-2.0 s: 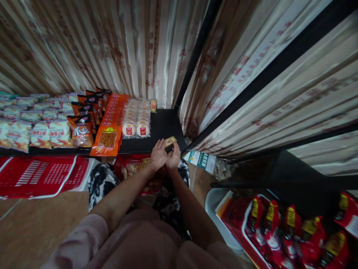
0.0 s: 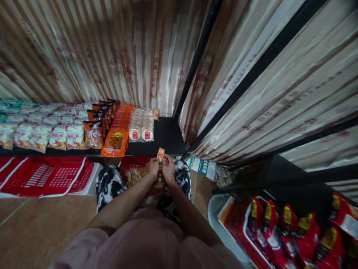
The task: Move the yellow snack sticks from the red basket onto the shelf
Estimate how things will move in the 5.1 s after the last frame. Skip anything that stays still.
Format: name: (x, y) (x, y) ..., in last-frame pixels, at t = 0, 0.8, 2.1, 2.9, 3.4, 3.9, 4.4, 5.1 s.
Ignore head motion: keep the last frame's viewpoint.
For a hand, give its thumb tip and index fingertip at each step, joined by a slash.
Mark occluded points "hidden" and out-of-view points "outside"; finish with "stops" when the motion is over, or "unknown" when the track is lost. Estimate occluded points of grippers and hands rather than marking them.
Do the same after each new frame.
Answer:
yellow snack stick packet: (161, 155) (163, 149) (165, 138) (165, 127) (166, 120) (165, 116) (164, 114) (163, 114)
left hand: (159, 160)/(159, 159) (160, 155)/(159, 153) (162, 143)/(163, 142) (164, 131)/(165, 131) (165, 124)/(165, 124) (165, 120)/(166, 121) (163, 118)/(163, 118) (162, 118)/(162, 118)
right hand: (164, 160)/(163, 155) (166, 155)/(165, 149) (169, 143)/(167, 138) (168, 133)/(167, 128) (167, 127)/(167, 122) (166, 122)/(166, 118) (165, 121)/(164, 118) (165, 120)/(163, 117)

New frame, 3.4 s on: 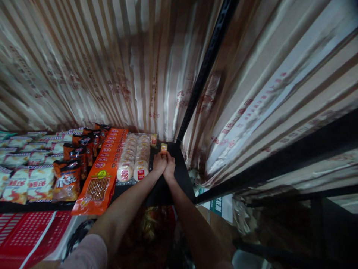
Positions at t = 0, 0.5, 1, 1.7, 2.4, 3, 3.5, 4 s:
yellow snack stick packet: (164, 149) (164, 143) (161, 140) stops
left hand: (163, 156)/(163, 155) (164, 150)/(164, 149) (160, 147)/(161, 146) (160, 147)/(160, 146) (160, 147)/(161, 147) (162, 161)/(163, 161) (159, 175)/(160, 174) (157, 189)/(159, 185)
right hand: (165, 159)/(166, 152) (164, 151)/(165, 146) (163, 149)/(162, 145) (163, 148)/(160, 143) (163, 150)/(161, 145) (163, 162)/(160, 158) (160, 175)/(157, 170) (158, 187)/(154, 181)

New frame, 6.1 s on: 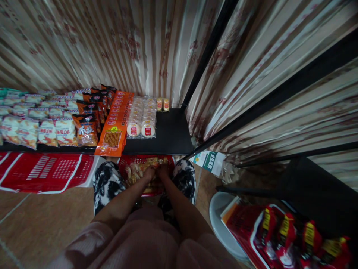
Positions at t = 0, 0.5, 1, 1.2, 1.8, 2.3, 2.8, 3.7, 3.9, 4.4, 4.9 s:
yellow snack stick packet: hidden (156, 167) (156, 166) (157, 164) (159, 162) (161, 155) (167, 146) (172, 129) (173, 126) (174, 120) (176, 114)

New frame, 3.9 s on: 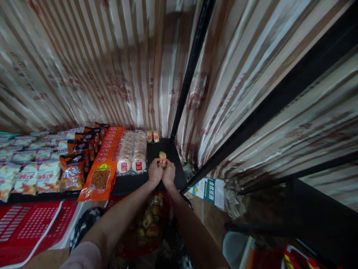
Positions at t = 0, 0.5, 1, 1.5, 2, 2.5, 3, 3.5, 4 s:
yellow snack stick packet: (163, 158) (163, 152) (164, 145) (165, 141) (165, 137) (162, 136) stops
left hand: (159, 164)/(162, 161) (162, 156)/(162, 155) (162, 150)/(164, 149) (163, 146)/(166, 145) (160, 145)/(161, 143) (159, 145)/(160, 142) (159, 145)/(160, 142) (160, 146)/(162, 144) (162, 160)/(165, 157)
right hand: (163, 165)/(165, 160) (165, 157)/(166, 153) (166, 151)/(167, 148) (166, 146)/(168, 144) (164, 141)/(167, 140) (162, 141)/(165, 138) (163, 142)/(164, 139) (164, 144)/(164, 141) (164, 158)/(164, 153)

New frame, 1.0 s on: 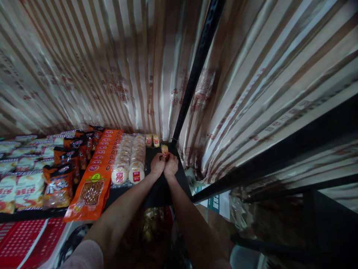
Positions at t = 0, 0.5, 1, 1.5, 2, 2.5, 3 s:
yellow snack stick packet: (165, 151) (166, 145) (165, 141) (163, 140) stops
left hand: (162, 158)/(164, 156) (164, 152)/(167, 151) (160, 151)/(162, 148) (159, 151)/(160, 147) (159, 150)/(160, 147) (160, 153)/(162, 150) (162, 169)/(165, 165)
right hand: (167, 158)/(168, 154) (167, 152)/(169, 149) (164, 146)/(168, 145) (163, 145)/(166, 143) (163, 147)/(164, 143) (164, 150)/(164, 146) (165, 167)/(165, 160)

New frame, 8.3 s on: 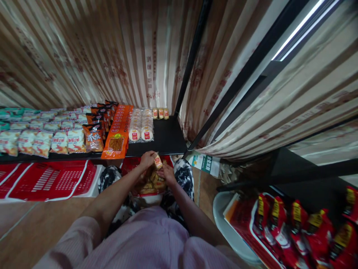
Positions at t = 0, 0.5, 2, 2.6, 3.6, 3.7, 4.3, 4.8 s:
yellow snack stick packet: (158, 161) (161, 156) (173, 134) (175, 122) (172, 114) (172, 113) stops
left hand: (156, 154)/(157, 156) (155, 149)/(158, 149) (166, 139)/(168, 136) (166, 130)/(167, 123) (167, 121)/(168, 116) stops
right hand: (163, 163)/(160, 167) (169, 153)/(166, 158) (169, 137)/(172, 138) (173, 126)/(178, 122) (172, 118)/(175, 115) (172, 117)/(174, 114) (172, 117)/(172, 113) (171, 118)/(171, 114)

